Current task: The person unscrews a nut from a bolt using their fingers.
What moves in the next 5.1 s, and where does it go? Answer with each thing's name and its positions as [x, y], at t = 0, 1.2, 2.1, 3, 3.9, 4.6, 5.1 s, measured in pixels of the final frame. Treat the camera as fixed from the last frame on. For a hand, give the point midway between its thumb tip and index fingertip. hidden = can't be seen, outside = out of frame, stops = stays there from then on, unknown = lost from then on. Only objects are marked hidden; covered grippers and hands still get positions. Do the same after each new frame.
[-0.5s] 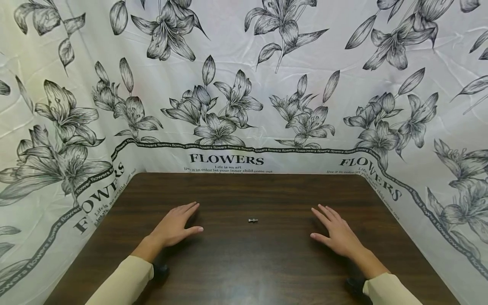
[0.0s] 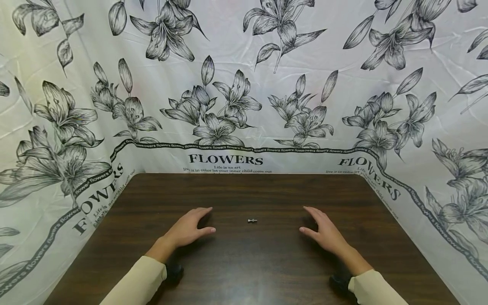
small metal bolt: [252, 220] [252, 220] [253, 221] [255, 220] [253, 207] [254, 209] [256, 213]
small metal nut: [253, 220] [253, 220] [255, 221] [257, 220] [255, 207] [257, 209] [258, 213]
left hand: [207, 220] [242, 222] [245, 222] [248, 220] [246, 210] [248, 211] [251, 214]
right hand: [297, 219] [269, 219] [253, 222] [253, 221] [252, 209] [254, 211] [255, 213]

